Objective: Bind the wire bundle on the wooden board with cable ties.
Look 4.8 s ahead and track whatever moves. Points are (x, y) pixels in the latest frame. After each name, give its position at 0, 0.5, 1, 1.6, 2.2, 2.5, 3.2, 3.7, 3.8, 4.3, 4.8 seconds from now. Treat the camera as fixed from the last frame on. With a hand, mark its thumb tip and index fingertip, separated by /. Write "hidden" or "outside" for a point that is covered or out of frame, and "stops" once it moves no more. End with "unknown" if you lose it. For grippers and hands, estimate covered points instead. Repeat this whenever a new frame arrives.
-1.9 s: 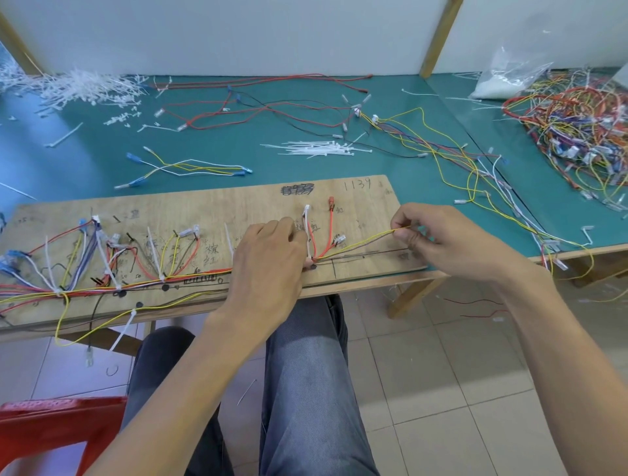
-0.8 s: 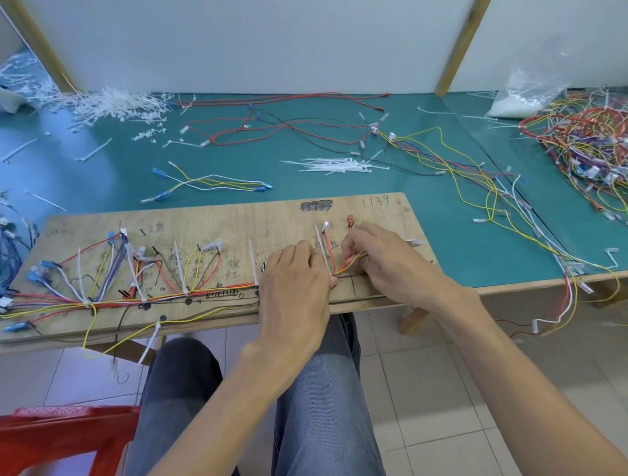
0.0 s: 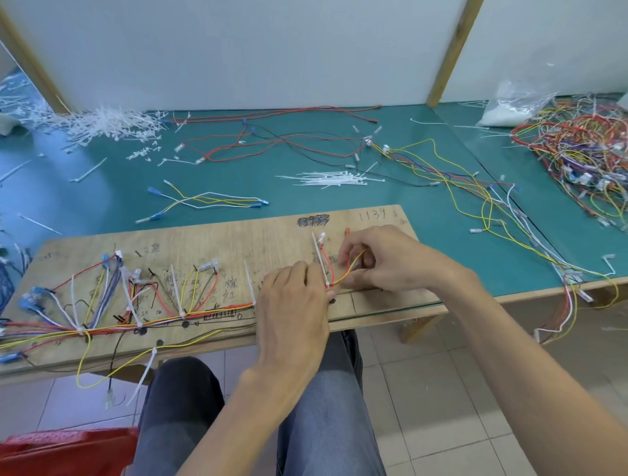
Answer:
multicolored wire bundle: (185, 314) (184, 315) (182, 317) (201, 302) (191, 305) (196, 304) (289, 286) (300, 288) (300, 288) (302, 287) (294, 292)
wooden board: (224, 287) (224, 287) (224, 287) (224, 287) (224, 287) (220, 284) (315, 261) (312, 266) stops
left hand: (331, 295)/(317, 293) (323, 292)/(315, 287) (290, 287)/(302, 283) (259, 288)/(250, 243) (203, 312)/(202, 298) (202, 312)/(200, 304) (278, 292)/(283, 291) (278, 294)/(272, 273) (276, 295)/(267, 284) (266, 291)/(263, 284) (249, 294)/(248, 293)
right hand: (344, 282)/(339, 265) (334, 253)/(336, 238) (343, 254)/(366, 214) (350, 247)/(390, 242) (308, 264)/(308, 256) (317, 243)/(314, 244) (396, 235)/(394, 235) (340, 272)/(338, 274) (347, 268)/(345, 266) (360, 262)/(360, 257) (371, 267)/(353, 253)

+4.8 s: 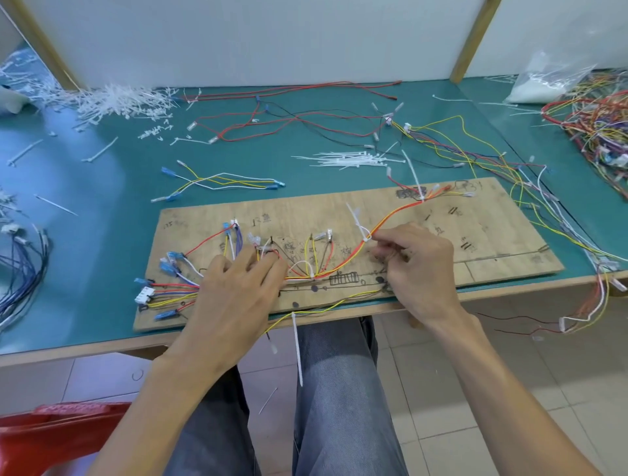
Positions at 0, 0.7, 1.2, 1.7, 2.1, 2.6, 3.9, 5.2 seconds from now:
multicolored wire bundle: (314, 277) (309, 278) (308, 276) (307, 277) (307, 277) (307, 278) (296, 267) (287, 266)
left hand: (268, 278)/(268, 278) (290, 287)/(287, 278) (296, 282)/(288, 277) (296, 285)/(284, 281) (295, 282)/(279, 286) (295, 284)/(282, 290) (274, 282)/(282, 277) (239, 300)/(247, 274)
right hand: (393, 252)/(375, 238) (324, 252)/(339, 221) (326, 235)/(328, 234) (319, 222)/(327, 223) (316, 236)/(309, 221) (324, 240)/(333, 203) (301, 266)/(301, 249) (301, 264)/(293, 240)

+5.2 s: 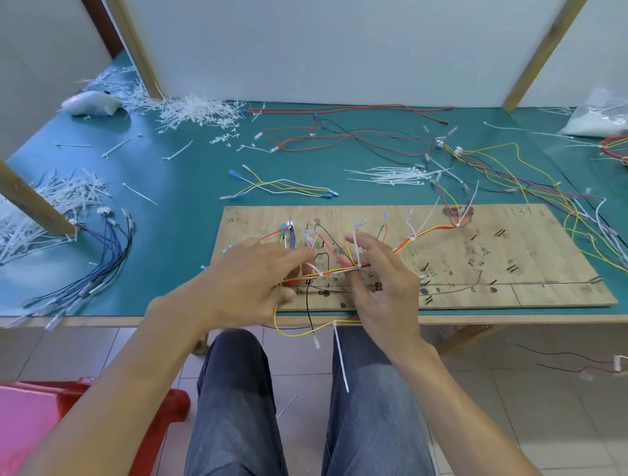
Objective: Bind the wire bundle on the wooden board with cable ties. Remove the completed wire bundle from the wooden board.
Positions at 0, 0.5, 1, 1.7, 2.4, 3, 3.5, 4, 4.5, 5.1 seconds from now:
multicolored wire bundle: (343, 268) (336, 262) (328, 226) (283, 120) (215, 154) (157, 87) (155, 120) (187, 139) (199, 140) (189, 149)
left hand: (297, 294)/(307, 271) (286, 270)/(305, 252) (272, 207)/(289, 199) (244, 174)/(265, 148) (240, 199)/(221, 145) (156, 95)/(150, 71) (153, 106)/(155, 106) (187, 134)/(159, 116) (204, 154)/(188, 133) (196, 182)/(202, 168)
right hand: (355, 267)/(351, 244) (347, 263)/(346, 245) (352, 251)/(355, 228) (360, 81)/(354, 115) (276, 65)/(260, 70) (313, 223)/(306, 221) (302, 232)/(296, 230) stops

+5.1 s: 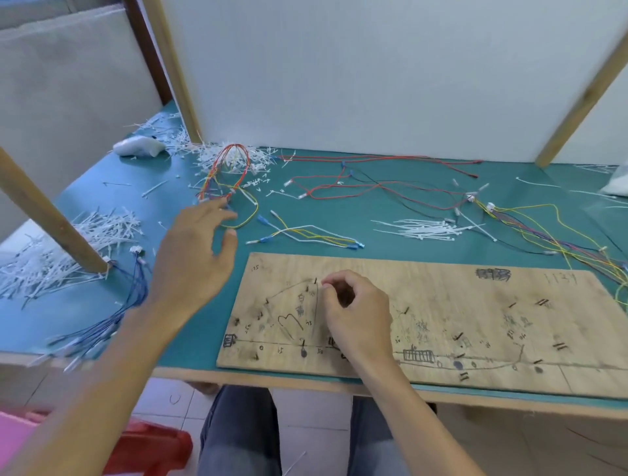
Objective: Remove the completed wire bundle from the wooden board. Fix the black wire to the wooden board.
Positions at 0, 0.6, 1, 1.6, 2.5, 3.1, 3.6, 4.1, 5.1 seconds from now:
black wire: hidden hidden (128, 285) (144, 244) (328, 329) (335, 351) stops
left hand: (228, 231)/(234, 217) (164, 297)/(144, 297) (142, 296)/(137, 298) (133, 260)/(129, 262) (315, 348)/(307, 369) (326, 373)/(315, 390) (327, 378)/(319, 391) (327, 372)/(314, 392) (324, 377)/(311, 398)
right hand: (329, 286)/(323, 286) (330, 287)/(322, 289) (330, 286)/(323, 290) (328, 286)/(321, 290) (334, 279)/(333, 275) (333, 293)/(325, 284) (332, 303)/(327, 285) (335, 300)/(329, 280) (336, 293)/(324, 289)

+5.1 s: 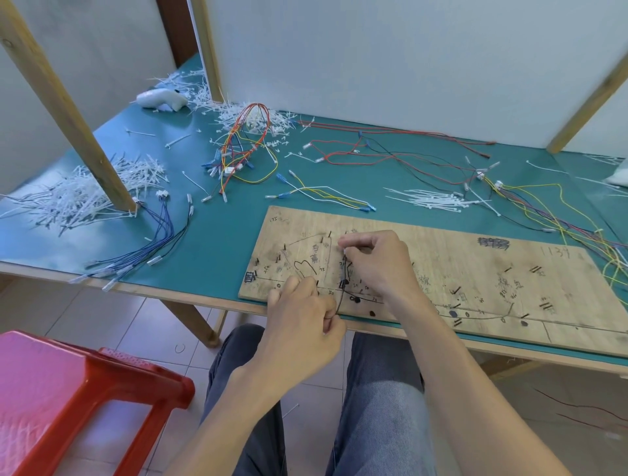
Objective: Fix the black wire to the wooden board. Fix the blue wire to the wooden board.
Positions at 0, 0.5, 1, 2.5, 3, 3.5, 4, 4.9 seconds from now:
blue wire: hidden hidden (157, 210) (183, 152) (320, 178) (333, 253) (324, 271) (331, 285)
left hand: (333, 313)/(320, 329) (347, 312)/(323, 325) (169, 210)/(163, 219) (174, 152)/(177, 157) (318, 173)/(309, 187) (314, 267)/(312, 279) (319, 284)/(317, 294) (320, 305)/(319, 318)
right hand: (348, 245)/(337, 241) (339, 262)/(340, 250) (350, 251)/(349, 247) (350, 248)/(350, 250) (339, 178)/(323, 184) (363, 200)/(357, 205) (326, 227)/(332, 223) (330, 225)/(330, 230)

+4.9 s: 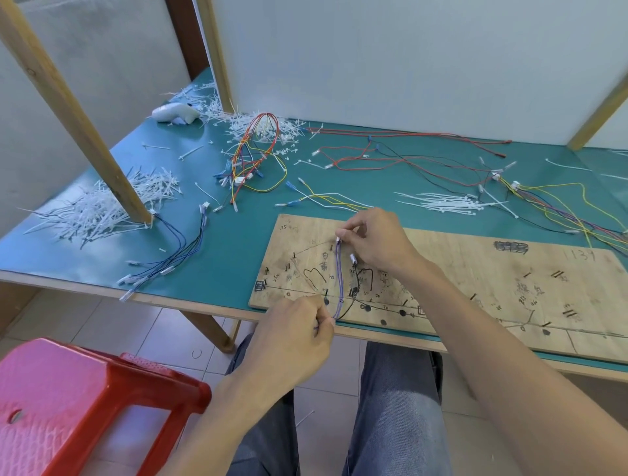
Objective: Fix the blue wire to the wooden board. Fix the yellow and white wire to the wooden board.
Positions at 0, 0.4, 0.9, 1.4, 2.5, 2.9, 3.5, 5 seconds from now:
blue wire: (341, 292) (326, 293) (314, 289) (314, 287) (328, 293) (327, 293) (327, 293) (331, 280)
yellow and white wire: (326, 196) (326, 196) (326, 196) (326, 196) (330, 196) (329, 166) (315, 159) (319, 272)
left hand: (329, 314)/(328, 327) (297, 302)/(285, 323) (283, 252)/(284, 259) (290, 258)/(291, 250) (314, 257)/(310, 248) (314, 260)/(309, 248) (317, 259)/(311, 246) (319, 280)/(318, 293)
right hand: (338, 232)/(339, 237) (319, 293)/(323, 293) (321, 288)/(325, 288) (321, 288)/(324, 277) (376, 208)/(376, 211) (392, 167)/(387, 171) (392, 115)/(384, 134) (322, 234)/(331, 232)

